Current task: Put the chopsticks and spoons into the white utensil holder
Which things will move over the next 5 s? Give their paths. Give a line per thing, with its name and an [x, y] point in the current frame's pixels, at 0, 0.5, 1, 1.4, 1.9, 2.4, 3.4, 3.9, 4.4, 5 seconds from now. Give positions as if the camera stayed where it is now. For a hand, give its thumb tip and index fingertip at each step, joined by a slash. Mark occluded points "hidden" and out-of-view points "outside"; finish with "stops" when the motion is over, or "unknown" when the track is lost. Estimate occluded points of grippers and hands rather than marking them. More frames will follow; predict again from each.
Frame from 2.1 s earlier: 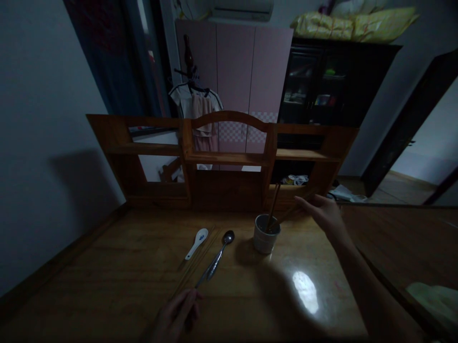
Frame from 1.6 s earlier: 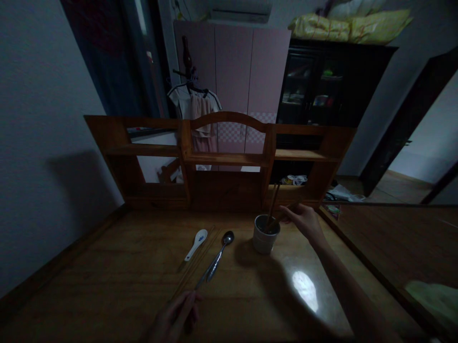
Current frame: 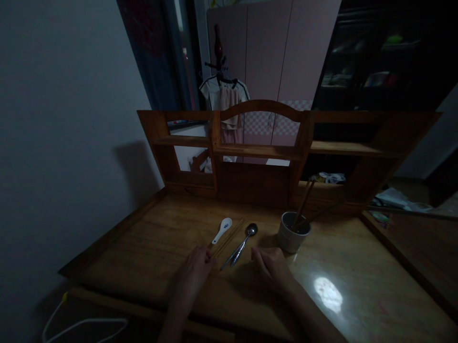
pair of light wooden chopsticks: [223, 244] [221, 246] [220, 244] [229, 238] [261, 244] [263, 237] stops
left hand: [211, 260]/[209, 261] [213, 263]/[213, 268] [210, 265]/[209, 259] [208, 266]/[210, 259] [225, 269]/[228, 276] [220, 267]/[225, 265] [220, 263]/[224, 262] [221, 266]/[223, 265] [222, 265]/[223, 262] [221, 263]/[224, 261]
right hand: [255, 252]/[256, 266] [251, 256]/[253, 269] [249, 255]/[253, 270] [251, 247]/[246, 258] [264, 234]/[261, 239] [261, 239]/[260, 237] [263, 237]/[264, 241] [262, 237]/[263, 239] [262, 237]/[263, 236] [260, 240]/[261, 238]

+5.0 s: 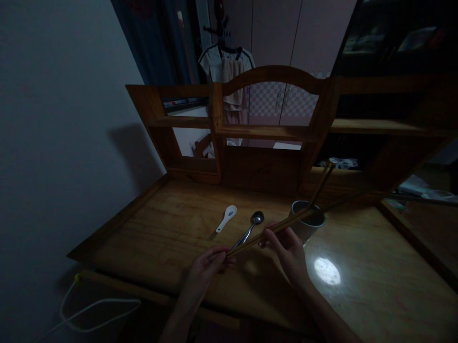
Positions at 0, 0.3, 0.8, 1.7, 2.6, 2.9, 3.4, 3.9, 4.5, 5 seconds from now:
pair of light wooden chopsticks: [271, 232] [271, 232] [273, 232] [274, 232] [390, 221] [361, 215] [346, 218] [342, 220] stops
left hand: [225, 253]/[228, 250] [226, 255]/[227, 252] [227, 256]/[227, 252] [226, 256]/[222, 252] [225, 253]/[225, 253] [224, 254]/[225, 254] [223, 256]/[225, 256] [223, 254]/[225, 254] [223, 220]/[218, 219] [228, 221]/[221, 228]
right hand: [269, 232]/[269, 229] [268, 232]/[269, 230] [267, 232]/[268, 229] [271, 232]/[271, 227] [378, 216]/[369, 218] [341, 213]/[341, 222] [330, 216]/[331, 229] [326, 220]/[332, 223] [413, 277]/[423, 267] [395, 285]/[394, 272]

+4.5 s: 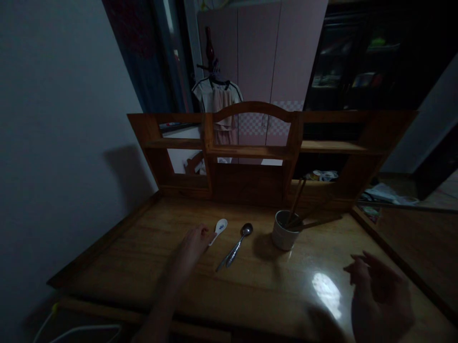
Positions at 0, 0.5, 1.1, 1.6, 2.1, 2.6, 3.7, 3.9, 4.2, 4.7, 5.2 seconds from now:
white ceramic spoon: [218, 231] [218, 230] [221, 228] [263, 254] [289, 207] [279, 214] [278, 218] stops
left hand: [214, 233]/[209, 232] [219, 234]/[212, 241] [220, 235]/[222, 243] [266, 271]/[265, 269] [244, 264]/[255, 283] [251, 273]/[255, 285] [251, 271]/[258, 290] [251, 273]/[254, 288] [253, 272]/[254, 275] [232, 253]/[229, 250] [230, 249]/[230, 251]
right hand: [360, 263]/[368, 255] [351, 273]/[354, 264] [325, 269]/[322, 268] [273, 249]/[263, 242] [301, 194]/[292, 197] [287, 206]/[282, 210] [287, 212]/[281, 215] [285, 203]/[282, 207] [289, 201]/[288, 201] [274, 274]/[274, 297] [277, 275]/[276, 296]

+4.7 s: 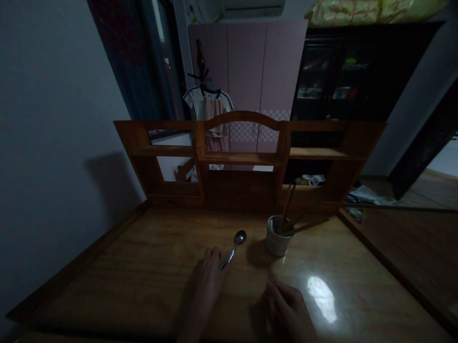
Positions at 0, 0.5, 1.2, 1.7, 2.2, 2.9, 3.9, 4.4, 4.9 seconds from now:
metal spoon: [231, 252] [227, 250] [236, 253] [265, 284] [271, 266] [285, 219] [278, 236] hidden hidden
metal spoon: [233, 253] [233, 253] [233, 253] [233, 253] [233, 253] [233, 253] [233, 253] [233, 253] [222, 250]
left hand: [226, 263]/[223, 260] [223, 259]/[223, 261] [236, 262]/[238, 263] [262, 300]/[261, 310] [273, 280]/[273, 286] [239, 279]/[239, 270] [242, 280]/[243, 272] [227, 257]/[224, 253] [230, 237]/[228, 240]
right hand: [268, 282]/[269, 306] [271, 283]/[271, 306] [272, 282]/[269, 302] [276, 260]/[271, 267] [273, 263]/[270, 262] [285, 216]/[291, 222] [272, 235]/[269, 227] [291, 260]/[285, 250] [307, 276]/[300, 268]

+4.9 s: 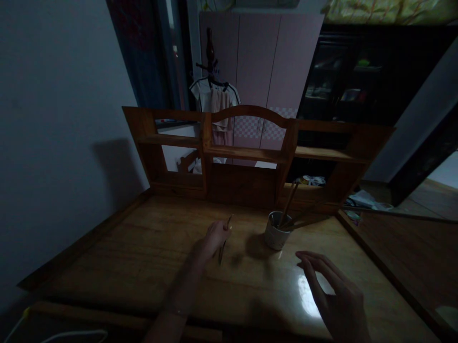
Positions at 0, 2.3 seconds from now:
metal spoon: [225, 238] [282, 222]
left hand: [231, 228]/[229, 231] [282, 224]/[279, 217]
right hand: [306, 267]/[300, 259] [286, 229]/[281, 224]

